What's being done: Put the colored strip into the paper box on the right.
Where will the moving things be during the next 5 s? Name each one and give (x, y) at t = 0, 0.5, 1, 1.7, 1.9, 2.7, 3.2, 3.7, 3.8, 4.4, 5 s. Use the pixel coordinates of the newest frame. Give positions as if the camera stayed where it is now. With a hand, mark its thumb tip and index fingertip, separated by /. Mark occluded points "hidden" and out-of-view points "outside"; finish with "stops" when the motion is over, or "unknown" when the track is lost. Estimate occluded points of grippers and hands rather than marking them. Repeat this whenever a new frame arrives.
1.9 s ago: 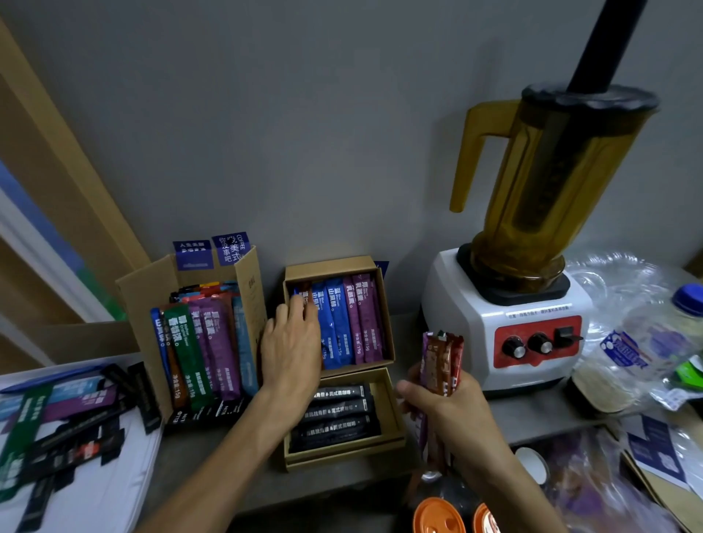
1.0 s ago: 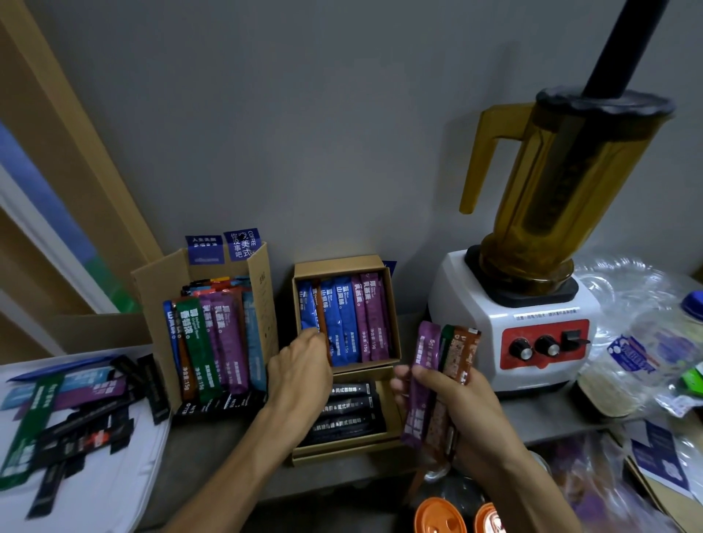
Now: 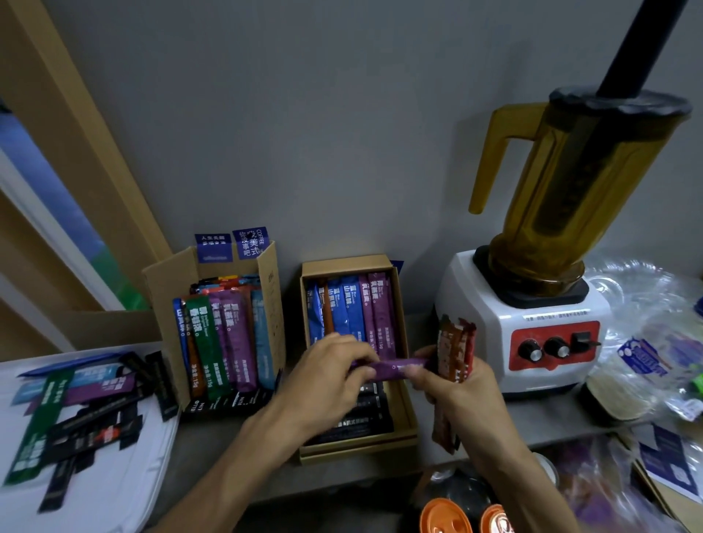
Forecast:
purple sachet: (390, 369) (331, 309) (327, 296) (321, 298) stops
green sachet: (439, 363) (447, 349) (454, 360) (413, 377) (386, 332) (353, 312) (348, 316) (338, 298) stops
brown sachet: (450, 374) (455, 382) (468, 382) (442, 384) (452, 389) (459, 380) (462, 382) (476, 376) (478, 374) (410, 344) (361, 312)
red sachet: (468, 357) (470, 366) (456, 435) (456, 403) (455, 410) (454, 435) (454, 436) (468, 400) (471, 403) (479, 382) (462, 389)
left hand: (377, 366)/(384, 360) (328, 322)/(322, 304) (329, 342)/(334, 298) (415, 331)/(415, 316) (358, 293)/(362, 291) (350, 312)/(350, 324) (354, 338)/(357, 295) (359, 337)/(361, 298) (383, 340)/(383, 324) (368, 339)/(370, 321) (348, 276)/(352, 259)
right hand: (409, 369)/(412, 359) (417, 372)/(419, 361) (440, 364)/(428, 355) (408, 365)/(399, 368) (417, 371)/(408, 369) (430, 357)/(421, 354) (434, 354)/(428, 365) (470, 336)/(445, 358) (468, 333)/(449, 353) (439, 361)/(441, 350) (432, 357)/(423, 363)

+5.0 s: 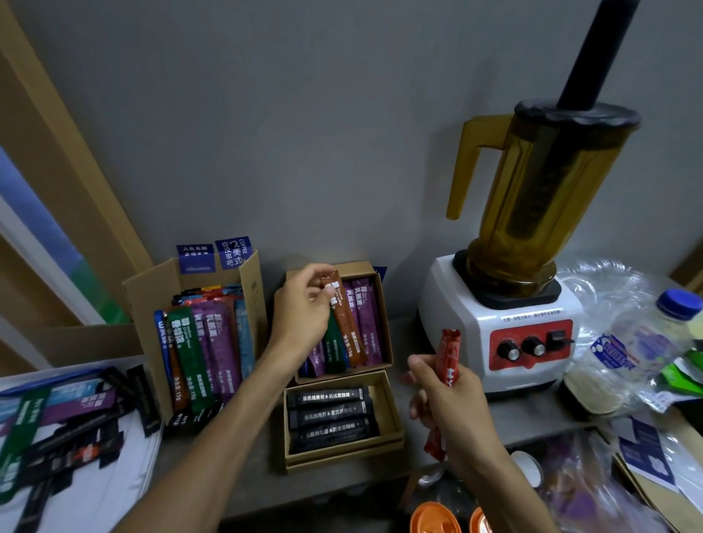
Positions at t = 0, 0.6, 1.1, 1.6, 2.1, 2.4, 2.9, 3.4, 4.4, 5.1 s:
red sachet: (444, 390) (437, 393) (388, 357) (369, 313) (349, 309) (353, 327) stops
green sachet: (22, 442) (22, 442) (22, 442) (22, 442) (22, 442) (22, 442) (22, 442) outside outside (87, 455)
light blue sachet: (53, 396) (53, 396) (53, 396) (53, 396) (53, 396) (53, 396) (53, 396) outside hidden hidden
purple sachet: (68, 408) (68, 408) (68, 408) (68, 408) (68, 408) (68, 408) (68, 408) (36, 414) hidden (145, 380)
dark blue sachet: (53, 378) (53, 378) (53, 378) (53, 378) (53, 378) (53, 378) (53, 378) (53, 378) (24, 381) (157, 333)
light blue sachet: hidden hidden hidden hidden hidden hidden hidden hidden (5, 399) (146, 338)
left hand: (331, 283)/(334, 267) (354, 343)/(348, 300) (371, 302)/(375, 312) (340, 349)/(335, 315) (331, 354)/(331, 295) (338, 353)/(332, 298) (98, 466)/(109, 453) outside outside (91, 436)/(81, 426)
right hand: (413, 360)/(405, 366) (440, 349)/(413, 361) (397, 376)/(392, 370) (376, 280)/(375, 273) (352, 335)/(343, 303) (356, 335)/(349, 306) (250, 391)/(241, 376) (45, 417)/(48, 412) (19, 400)/(26, 379) (95, 376)/(112, 382)

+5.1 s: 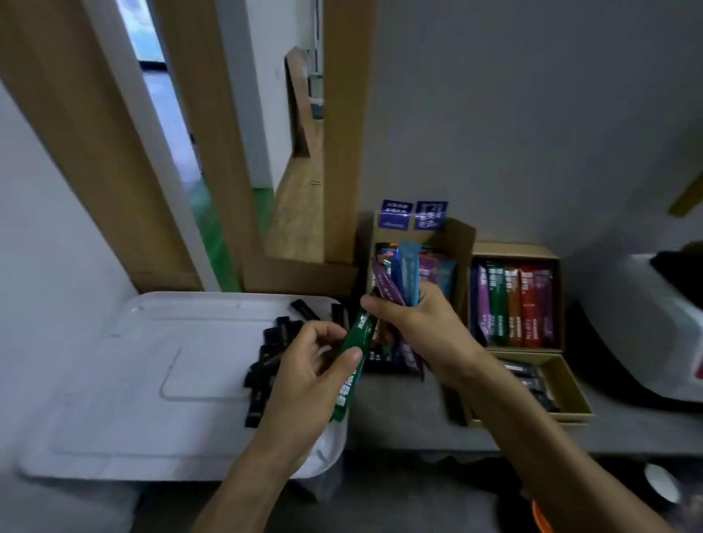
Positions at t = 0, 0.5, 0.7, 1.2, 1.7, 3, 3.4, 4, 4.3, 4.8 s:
green sachet: (351, 366) (543, 328) (544, 324) (550, 305) (554, 306) (578, 310) stops
light blue sachet: hidden (537, 350) (535, 307) (567, 261) (569, 277) (584, 288) (578, 299) (566, 300) (642, 302) (642, 302)
purple sachet: (395, 313) (638, 347) (633, 378) (613, 353) (595, 317) (649, 334) (618, 259) (653, 286) (690, 307) (648, 281)
dark blue sachet: (397, 275) (615, 303) (605, 311) (584, 328) hidden (630, 314) (573, 254) (599, 259) (594, 278) (612, 315)
light blue sachet: (410, 277) (646, 313) (616, 338) (604, 335) (588, 314) (652, 315) (596, 259) (622, 262) (628, 279) (655, 303)
left hand: (359, 351)/(352, 340) (535, 325)/(524, 312) (535, 291)/(525, 281) (562, 268)/(551, 258) (550, 288)/(551, 275) (530, 278)/(533, 278) (536, 323)/(529, 324) (531, 323)/(532, 272) (591, 267)/(585, 258) (542, 262)/(547, 253)
right hand: (364, 301)/(375, 310) (588, 314)/(591, 316) (581, 349)/(569, 346) (577, 344)/(576, 339) (559, 322)/(565, 315) (596, 309)/(589, 309) (560, 273)/(567, 267) (579, 273)/(583, 282) (579, 295)/(591, 303) (601, 301)/(600, 298)

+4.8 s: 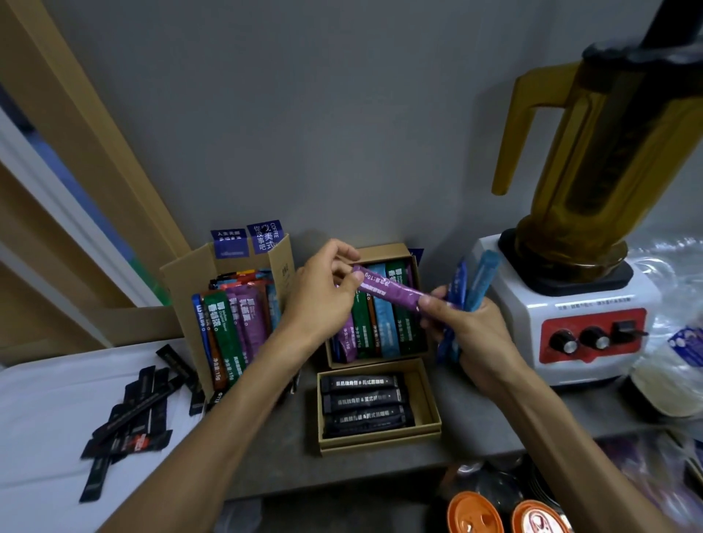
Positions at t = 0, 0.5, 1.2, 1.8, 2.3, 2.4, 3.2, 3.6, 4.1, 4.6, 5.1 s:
purple sachet: (390, 290) (369, 308) (353, 313) (341, 310) stops
dark blue sachet: (453, 311) (387, 251) (431, 297) (400, 322) (377, 307) (373, 305) (368, 305) (357, 310) (355, 319) stops
light blue sachet: (476, 295) (404, 249) (458, 297) (436, 307) (452, 307) (444, 304) (387, 246) (424, 286) (400, 325) (387, 292) (383, 307)
left hand: (361, 271)/(363, 261) (368, 325)/(362, 335) (367, 337)/(356, 278) (387, 280)/(390, 282) (350, 317)/(352, 307) (354, 323)/(356, 305) (358, 340)/(359, 333) (371, 334)/(359, 283) (378, 276)/(382, 266) (353, 328)/(352, 312) (376, 343)/(351, 315)
right hand: (424, 301)/(429, 297) (372, 273)/(375, 265) (435, 296)/(417, 281) (408, 303)/(397, 300) (415, 300)/(419, 290) (408, 289)/(411, 286) (367, 267)/(374, 277) (407, 260)/(405, 272) (380, 313)/(369, 326) (397, 261)/(407, 246) (368, 292)/(388, 291)

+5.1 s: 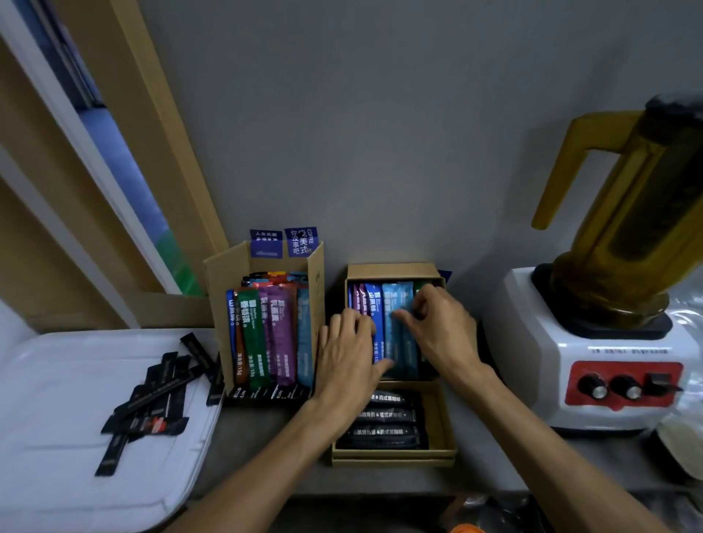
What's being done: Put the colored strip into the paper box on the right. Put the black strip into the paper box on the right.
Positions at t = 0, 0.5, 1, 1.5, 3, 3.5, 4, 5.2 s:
black sachet with red label: (147, 425) (147, 425) (100, 466) (58, 455) hidden hidden hidden (387, 411)
bunch of black sachets: (157, 395) (157, 395) (155, 387) (134, 393) (171, 349) (161, 364) (173, 380) (472, 440)
left hand: (397, 360)/(376, 329) (151, 429)/(152, 412) (90, 465)/(109, 444) (39, 441)/(49, 416) (91, 391)/(88, 391) (87, 396)/(87, 396) (131, 432)/(134, 420) (357, 395)/(361, 403)
right hand: (395, 308)/(416, 310) (248, 433)/(241, 439) (154, 374)/(197, 361) (114, 424)/(174, 380) (164, 367)/(185, 355) (153, 361)/(154, 357) (158, 363)/(150, 380) (423, 414)/(444, 437)

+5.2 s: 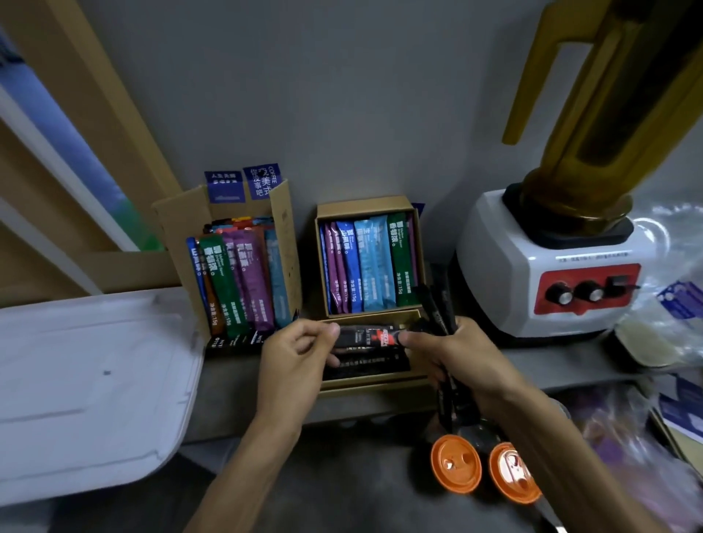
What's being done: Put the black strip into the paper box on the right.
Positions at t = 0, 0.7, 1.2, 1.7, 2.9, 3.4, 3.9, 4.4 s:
black sachet with red label: (366, 337) (368, 352) (363, 354) hidden (359, 351) (359, 351) (359, 351) hidden
black sachet: hidden hidden (448, 348) (406, 323) (361, 331) stops
bunch of black sachets: (448, 352) (473, 322) (471, 321) (454, 301) (428, 313) (424, 319) (430, 367) (445, 332)
left hand: (335, 327)/(340, 334) (367, 356)/(366, 350) (361, 378)/(361, 362) (391, 335)/(395, 340) (333, 329)/(334, 324) (356, 353)/(360, 346) (351, 280)/(356, 284) (329, 291)/(336, 290)
right hand: (400, 337)/(421, 354) (440, 294)/(438, 317) (436, 286)/(433, 299) (426, 269)/(415, 274) (398, 324)/(398, 327) (393, 328)/(395, 322) (380, 353)/(392, 361) (398, 312)/(396, 318)

